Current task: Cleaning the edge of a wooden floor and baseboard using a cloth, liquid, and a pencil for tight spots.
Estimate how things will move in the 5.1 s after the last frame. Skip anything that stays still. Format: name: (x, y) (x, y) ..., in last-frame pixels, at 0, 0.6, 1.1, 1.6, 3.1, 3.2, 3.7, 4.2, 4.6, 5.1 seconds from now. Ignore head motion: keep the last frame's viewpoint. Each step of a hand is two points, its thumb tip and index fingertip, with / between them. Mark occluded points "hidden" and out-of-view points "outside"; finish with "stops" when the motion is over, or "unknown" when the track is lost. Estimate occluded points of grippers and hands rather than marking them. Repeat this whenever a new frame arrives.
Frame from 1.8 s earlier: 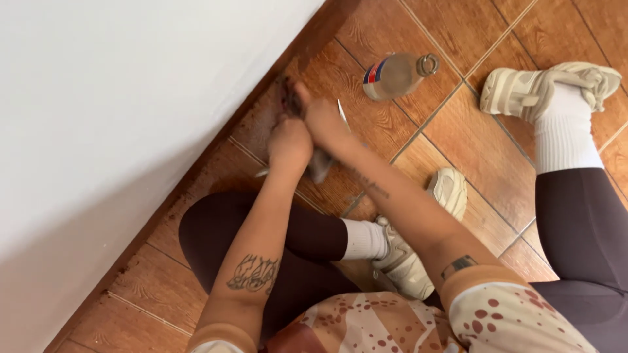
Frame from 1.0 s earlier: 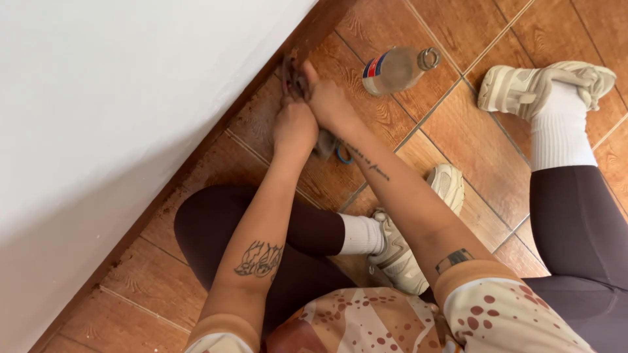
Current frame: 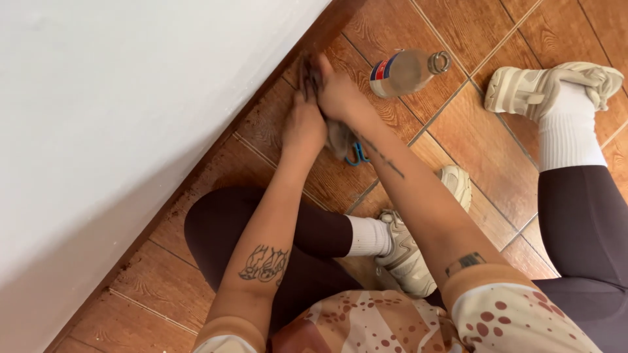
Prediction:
left hand: (320, 114)/(310, 83) (317, 111)/(307, 79) (323, 117)/(316, 91) (325, 116)/(318, 75) (314, 104)/(311, 75) (319, 101)/(314, 73) (320, 108)/(314, 79) (319, 116)/(313, 87) (309, 116)/(301, 81) (309, 119)/(310, 83)
right hand: (316, 79)/(319, 57) (315, 82)/(319, 59) (320, 85)/(325, 66) (327, 67)/(333, 43) (330, 81)/(330, 49) (325, 74)/(330, 42) (326, 88)/(330, 50) (332, 103)/(336, 62) (345, 125)/(360, 99) (355, 141)/(360, 128)

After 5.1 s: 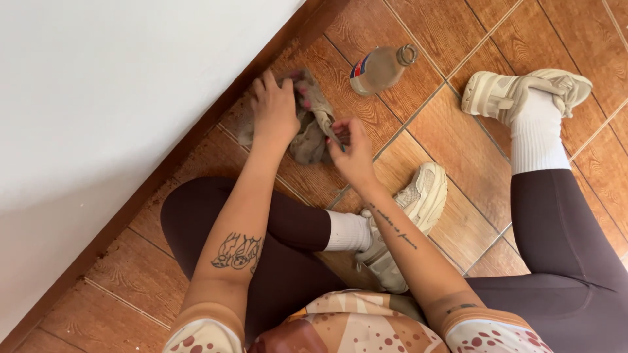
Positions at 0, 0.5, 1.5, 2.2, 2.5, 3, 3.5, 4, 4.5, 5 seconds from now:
stained beige cloth: (305, 120) (306, 126) (336, 159) (336, 155) (350, 166) (337, 151) (368, 135) (378, 146) (329, 136) (325, 130)
black pencil with yellow tip: hidden (333, 108) (345, 127) (374, 122) (418, 121) (420, 92) (426, 101) (458, 92) (357, 148) (390, 77)
left hand: (287, 118)/(287, 83) (332, 128)/(323, 130) (333, 113)/(332, 114) (343, 105)/(326, 116) (362, 153)/(364, 143) (350, 106)/(358, 73) (380, 86)/(378, 91) (356, 73)/(355, 73) (318, 102)/(297, 98) (291, 90)/(292, 80)
right hand: (331, 139)/(336, 125) (338, 118)/(329, 118) (352, 136)/(346, 134) (363, 142)/(361, 139) (402, 127)/(400, 119) (403, 115)/(405, 101) (406, 119)/(405, 116) (441, 116)/(437, 110) (359, 152)/(357, 146) (348, 95)/(395, 60)

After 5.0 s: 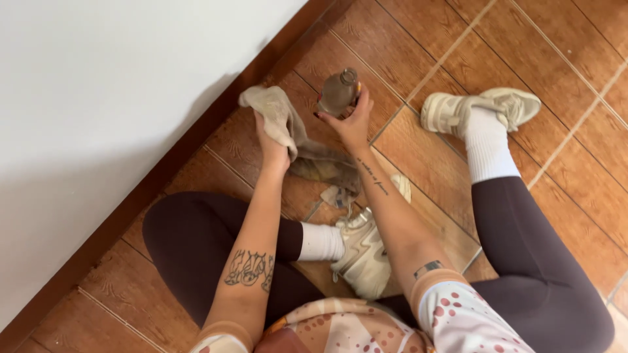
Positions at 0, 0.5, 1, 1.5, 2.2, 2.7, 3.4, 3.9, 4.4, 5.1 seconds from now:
stained beige cloth: (302, 145) (298, 144) (313, 152) (313, 158) (324, 156) (307, 148) (319, 137) (313, 156) (298, 154) (297, 144)
glass bottle with red and blue label: (338, 93) (313, 114) (322, 136) (320, 137) (344, 108) (384, 53) (379, 54) stops
black pencil with yellow tip: (357, 94) (335, 108) (342, 110) (343, 115) (359, 95) (409, 50) (345, 86) (367, 85) (301, 135) hidden
left hand: (269, 109)/(270, 101) (268, 97)/(280, 86) (277, 110)/(286, 94) (280, 111)/(290, 95) (298, 105)/(310, 104) (272, 106)/(283, 108) (297, 101)/(291, 86) (285, 115)/(285, 123) (274, 103)/(275, 97) (279, 114)/(292, 86)
right hand: (321, 112)/(360, 80) (321, 133)/(332, 95) (339, 146)/(326, 106) (334, 153)/(329, 113) (331, 127)/(353, 93) (365, 60)/(402, 45) (324, 95)/(325, 92) (342, 109)/(341, 104) (303, 142)/(311, 138) (293, 109)/(297, 98)

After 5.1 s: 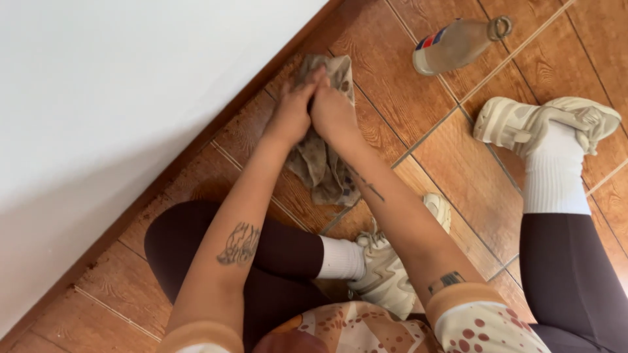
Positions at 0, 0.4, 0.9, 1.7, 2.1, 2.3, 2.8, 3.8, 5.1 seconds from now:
stained beige cloth: (322, 137) (324, 141) (322, 138) (322, 137) (326, 152) (321, 170) (314, 174) (326, 196) (332, 182)
black pencil with yellow tip: hidden hidden hidden hidden hidden hidden (387, 164) (352, 159) hidden
left hand: (304, 104)/(322, 71) (300, 114)/(323, 76) (306, 90)/(318, 64) (307, 91)/(320, 62) (311, 131)/(331, 108) (317, 149)/(336, 124) (383, 171)/(395, 143) (319, 144)/(328, 128) (320, 131)/(317, 99)
right hand: (320, 98)/(325, 84) (323, 107)/(328, 85) (320, 88)/(323, 73) (323, 95)/(324, 79) (324, 131)/(331, 119) (324, 138)/(329, 121) (380, 160)/(384, 139) (348, 163)/(348, 153) (328, 137)/(331, 133)

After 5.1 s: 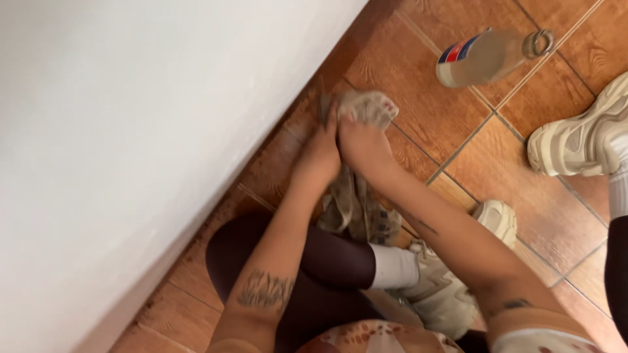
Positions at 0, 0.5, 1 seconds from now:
left hand: (336, 119)/(333, 90) (336, 114)/(325, 82) (334, 130)/(321, 97)

